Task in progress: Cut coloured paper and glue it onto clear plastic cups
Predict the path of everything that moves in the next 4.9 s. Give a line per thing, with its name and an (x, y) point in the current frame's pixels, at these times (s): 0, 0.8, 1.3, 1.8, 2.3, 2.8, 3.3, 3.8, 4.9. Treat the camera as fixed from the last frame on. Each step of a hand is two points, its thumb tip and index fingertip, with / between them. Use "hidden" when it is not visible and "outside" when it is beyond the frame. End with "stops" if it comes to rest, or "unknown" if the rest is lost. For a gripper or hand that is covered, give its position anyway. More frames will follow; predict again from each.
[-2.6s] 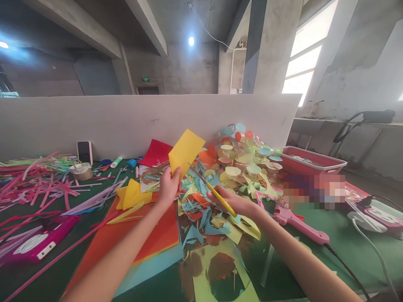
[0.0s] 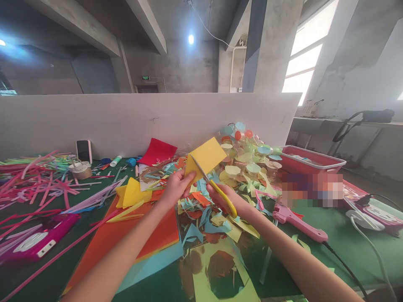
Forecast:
yellow paper sheet: (207, 157) (227, 182) stops
yellow-handled scissors: (215, 186) (217, 184) (217, 187) (216, 190) (215, 192) (215, 195) (212, 198) (212, 199) (210, 201)
small folded yellow paper triangle: hidden (185, 166) (186, 168) (182, 168) (182, 171) (141, 177) (131, 179) (132, 186) (117, 188)
left hand: (195, 172)/(193, 181) (191, 168)/(189, 175) (191, 170)/(186, 170) (188, 170)/(185, 174) (185, 175)/(183, 173) (141, 178)/(139, 184) (133, 185)/(124, 177) (129, 188)/(129, 182) (123, 195)/(131, 186)
right hand: (204, 189)/(216, 197) (206, 185)/(223, 198) (206, 188)/(221, 197) (203, 191)/(221, 199) (204, 192)/(222, 199) (204, 195)/(221, 202) (203, 200)/(221, 205) (204, 201)/(220, 205) (202, 205)/(218, 209)

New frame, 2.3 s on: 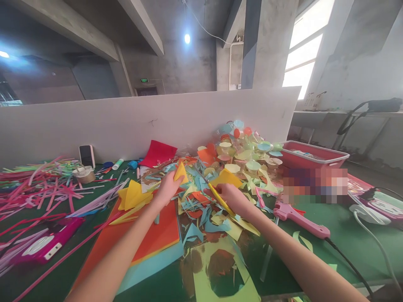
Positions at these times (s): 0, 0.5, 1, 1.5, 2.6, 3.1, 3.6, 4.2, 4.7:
yellow paper sheet: (227, 179) (227, 179) (227, 179) (227, 179) (227, 179) (227, 179) (227, 179) (227, 179) (221, 192)
yellow-handled scissors: (214, 191) (214, 195) (211, 198) (211, 198) (209, 201) (208, 203) (207, 204) (235, 167) (224, 172)
small folded yellow paper triangle: (181, 172) (141, 180) (132, 181) (134, 189) (119, 190) (119, 193) (123, 193) (128, 193) (128, 193)
left hand: (185, 176)/(183, 174) (142, 180)/(141, 186) (135, 187)/(126, 180) (131, 190)/(130, 184) (124, 197)/(132, 188) (133, 195)/(136, 189) (137, 188)/(132, 180) (198, 179)/(198, 178) (221, 182)/(221, 172)
right hand: (203, 192)/(222, 198) (204, 194)/(221, 201) (203, 199)/(221, 204) (203, 201)/(220, 204) (202, 204)/(218, 208) (202, 206)/(219, 209) (202, 206)/(218, 209) (226, 164)/(231, 175) (217, 171)/(228, 181)

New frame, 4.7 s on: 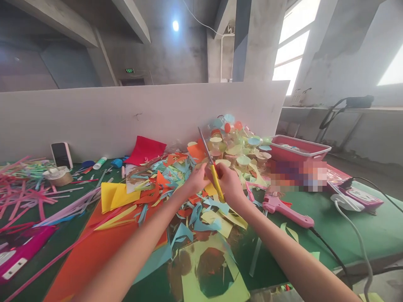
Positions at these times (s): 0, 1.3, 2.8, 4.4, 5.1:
yellow paper sheet: (211, 190) (177, 170) (185, 178) (191, 175) (190, 175)
yellow-handled scissors: (213, 169) (206, 203) stops
left hand: (211, 179)/(211, 169) (185, 175)/(183, 172) unknown
right hand: (206, 169)/(217, 178) (195, 188)/(193, 178) (209, 177)/(200, 176) (202, 178)/(203, 176) (203, 174)/(207, 181)

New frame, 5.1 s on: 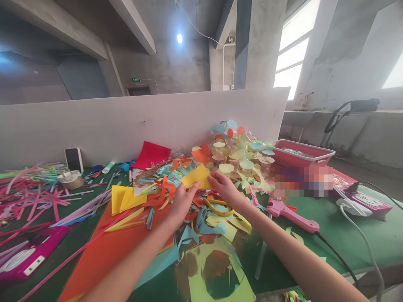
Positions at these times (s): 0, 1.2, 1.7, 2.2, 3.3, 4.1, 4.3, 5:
yellow paper sheet: (197, 178) (202, 176) (201, 172) (203, 171) (193, 174) (186, 171) (185, 170) (164, 164)
yellow-handled scissors: (212, 205) (212, 205) (212, 205) (212, 205) (212, 205) (210, 202) (209, 201) (210, 185)
left hand: (200, 183)/(199, 180) (202, 186)/(196, 194) (203, 183)/(203, 187) (204, 181)/(202, 187) (193, 177)/(194, 179) (188, 176)/(184, 179) (187, 176)/(183, 178) (169, 168)/(168, 172)
right hand: (208, 177)/(211, 184) (212, 173)/(213, 173) (200, 184)/(205, 186) (205, 179)/(208, 184) (202, 186)/(206, 189) (218, 204)/(221, 199) (219, 203)/(221, 201) (202, 191)/(215, 192)

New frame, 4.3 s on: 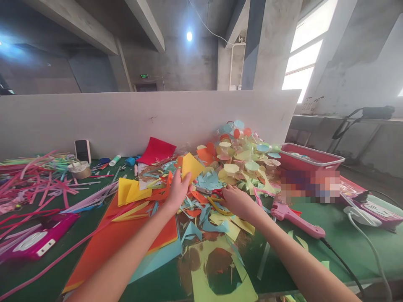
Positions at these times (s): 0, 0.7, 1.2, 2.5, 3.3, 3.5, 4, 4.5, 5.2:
yellow paper sheet: (191, 167) (171, 159) (182, 160) (190, 160) (198, 166) (198, 168) (191, 171) (189, 169) (181, 164)
yellow-handled scissors: (213, 199) (215, 183) (213, 189) (213, 186) (216, 183) (217, 183) (220, 180) (213, 192) (212, 198)
left hand: (193, 173)/(188, 175) (176, 164)/(175, 167) (186, 167)/(184, 174) (193, 169)/(189, 178) (202, 176)/(196, 184) (202, 176)/(196, 185) (206, 181)/(196, 176) (193, 174)/(194, 183) (180, 168)/(176, 180)
right hand: (223, 202)/(224, 200) (207, 189)/(220, 190) (203, 191)/(217, 195) (202, 189)/(216, 195) (204, 189)/(215, 193) (205, 183)/(219, 196) (208, 180)/(217, 192) (211, 192)/(220, 198) (216, 199)/(218, 199)

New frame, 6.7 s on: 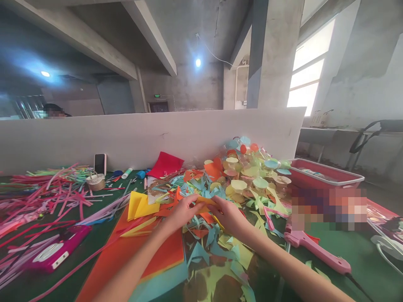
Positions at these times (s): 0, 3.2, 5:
smartphone with lit screen: (329, 206) (317, 193) hidden
right hand: (209, 206)/(213, 211) (326, 195)/(331, 188) unknown

